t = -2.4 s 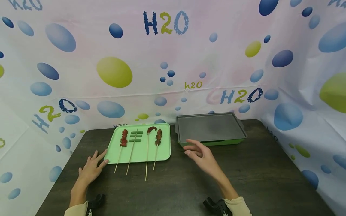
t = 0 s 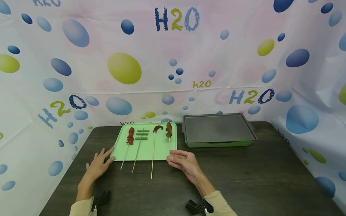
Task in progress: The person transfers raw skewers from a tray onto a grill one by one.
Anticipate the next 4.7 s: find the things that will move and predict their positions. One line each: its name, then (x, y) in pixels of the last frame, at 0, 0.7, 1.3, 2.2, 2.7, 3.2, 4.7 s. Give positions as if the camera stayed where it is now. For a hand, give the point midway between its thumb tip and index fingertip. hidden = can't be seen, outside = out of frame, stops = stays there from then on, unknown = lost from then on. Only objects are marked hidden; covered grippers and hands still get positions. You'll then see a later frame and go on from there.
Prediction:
brown meat skewer: (169, 137) (181, 132) (195, 131) stops
right hand: (170, 155) (186, 152) (198, 150) (200, 149) (198, 143) (180, 150) (154, 165)

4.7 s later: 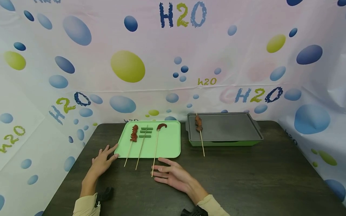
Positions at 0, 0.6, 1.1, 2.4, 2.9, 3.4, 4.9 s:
curved red tentacle skewer: (157, 145) (159, 145) (159, 144) (181, 136) (200, 134) (213, 133) (214, 137)
right hand: (158, 163) (158, 165) (160, 165) (185, 165) (204, 160) (220, 157) (226, 150)

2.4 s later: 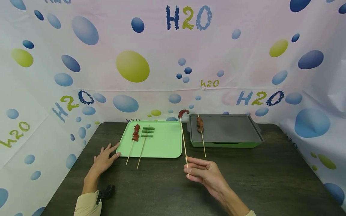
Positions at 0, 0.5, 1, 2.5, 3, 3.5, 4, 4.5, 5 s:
curved red tentacle skewer: (183, 136) (202, 135) (214, 134) (215, 138) stops
right hand: (187, 165) (206, 160) (222, 157) (227, 151) (207, 167) (178, 172) (158, 163) (148, 159) (144, 155)

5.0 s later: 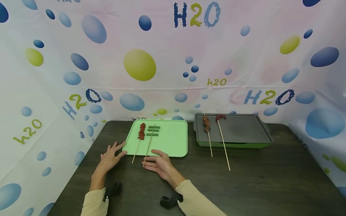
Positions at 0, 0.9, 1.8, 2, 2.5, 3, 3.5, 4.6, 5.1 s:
green bean skewer: (152, 135) (151, 135) (159, 128) (165, 130) (181, 132) (196, 123) (218, 116) (235, 122) (237, 124)
right hand: (150, 154) (145, 156) (156, 156) (164, 158) (184, 162) (201, 155) (225, 146) (244, 147) (247, 148)

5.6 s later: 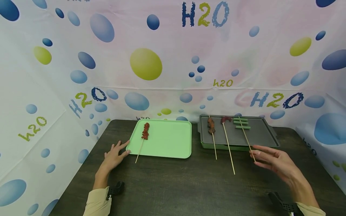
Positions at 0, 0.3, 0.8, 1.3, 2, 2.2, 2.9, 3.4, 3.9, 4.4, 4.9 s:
red meat skewer: (144, 138) (144, 138) (144, 138) (144, 138) (144, 138) (144, 138) (144, 138) (144, 138) (146, 138) (148, 138) (153, 134)
right hand: (254, 148) (259, 143) (237, 146) (205, 160) (171, 161) (165, 159) (150, 155) (141, 154) (137, 153) (141, 155) (149, 155)

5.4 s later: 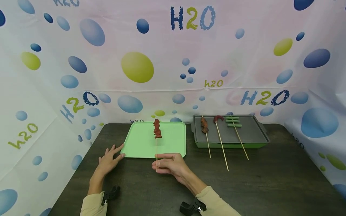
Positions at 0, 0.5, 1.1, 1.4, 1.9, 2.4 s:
red meat skewer: (158, 136) (171, 137) (191, 134) (202, 133) (226, 131) hidden
right hand: (155, 160) (169, 162) (192, 160) (204, 159) (230, 156) unknown

